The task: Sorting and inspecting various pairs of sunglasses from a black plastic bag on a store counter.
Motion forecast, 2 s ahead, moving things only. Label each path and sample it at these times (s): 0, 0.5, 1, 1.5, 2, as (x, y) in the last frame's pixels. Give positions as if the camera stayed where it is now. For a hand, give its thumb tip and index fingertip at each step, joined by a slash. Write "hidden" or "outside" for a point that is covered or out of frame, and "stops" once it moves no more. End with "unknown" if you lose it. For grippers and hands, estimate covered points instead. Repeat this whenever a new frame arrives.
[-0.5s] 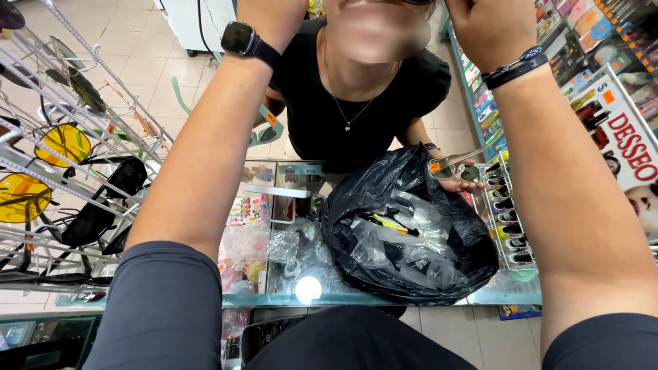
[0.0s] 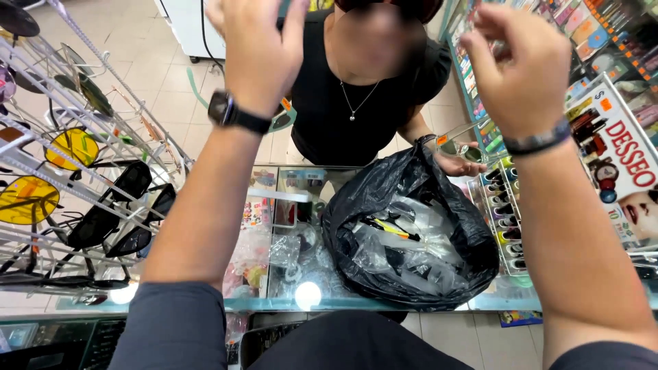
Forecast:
left hand: outside (403, 311)/(429, 308) (428, 354)/(436, 337) outside outside
right hand: (466, 36)/(476, 17) (376, 338)/(383, 356) (421, 329)/(417, 349) outside outside

